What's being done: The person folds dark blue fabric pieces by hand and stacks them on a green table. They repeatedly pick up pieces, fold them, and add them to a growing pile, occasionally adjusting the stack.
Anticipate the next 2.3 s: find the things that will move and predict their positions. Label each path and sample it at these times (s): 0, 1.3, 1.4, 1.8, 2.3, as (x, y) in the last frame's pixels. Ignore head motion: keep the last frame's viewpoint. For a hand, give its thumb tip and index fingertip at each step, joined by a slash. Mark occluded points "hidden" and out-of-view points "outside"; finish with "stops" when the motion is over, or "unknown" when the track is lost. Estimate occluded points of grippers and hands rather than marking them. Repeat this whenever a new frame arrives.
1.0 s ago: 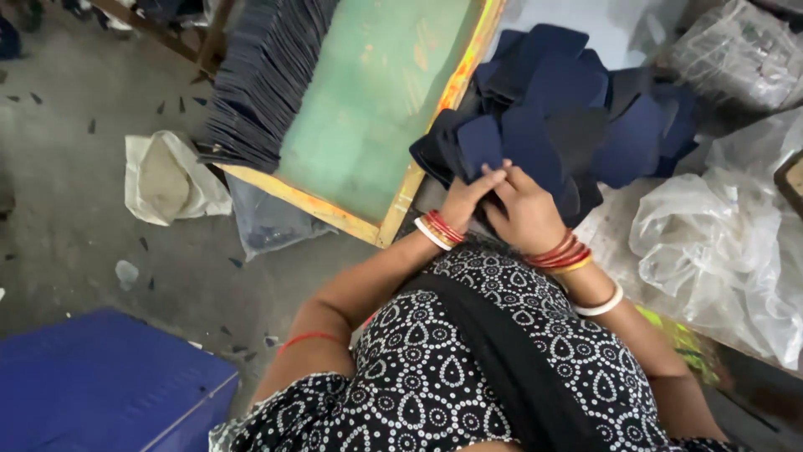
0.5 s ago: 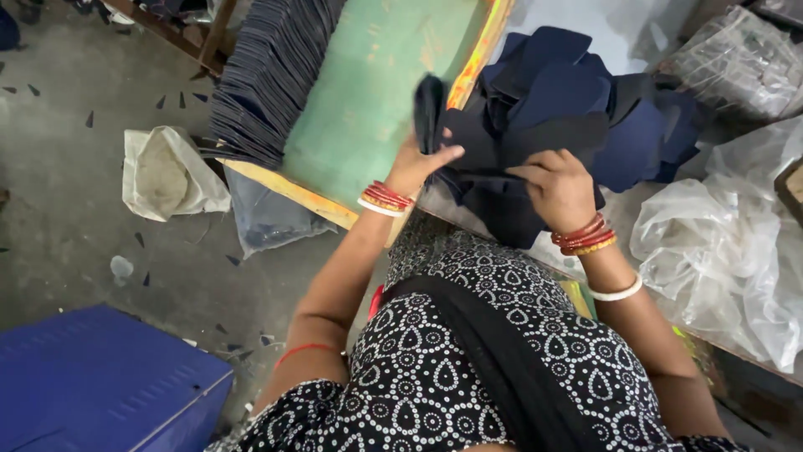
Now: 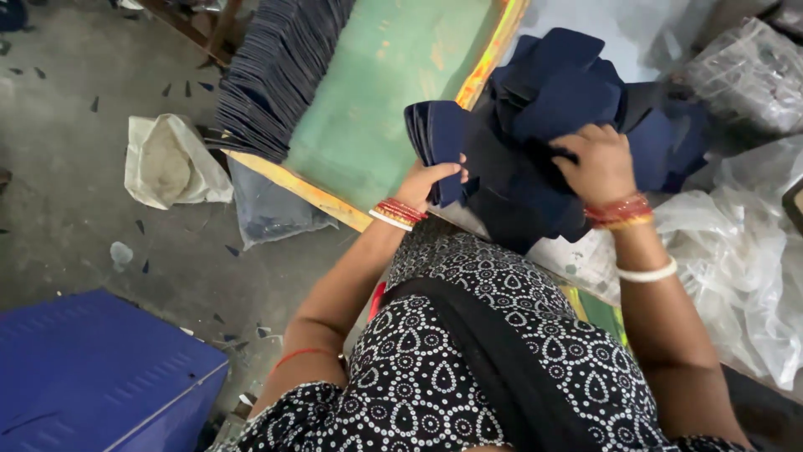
small stack of navy fabric pieces: (439, 148) (470, 160) (471, 162) (474, 155) (456, 158)
navy fabric piece: hidden (549, 135) (549, 135) (572, 116) hidden
left hand: (456, 166)/(461, 158) (473, 182)/(491, 165) (475, 185)/(490, 165) (495, 183)/(500, 156) (472, 182)/(483, 164)
right hand: (558, 158)/(556, 134) (563, 143)/(550, 106) (564, 145)/(559, 99) (579, 124)/(592, 103) (565, 75)/(604, 64)

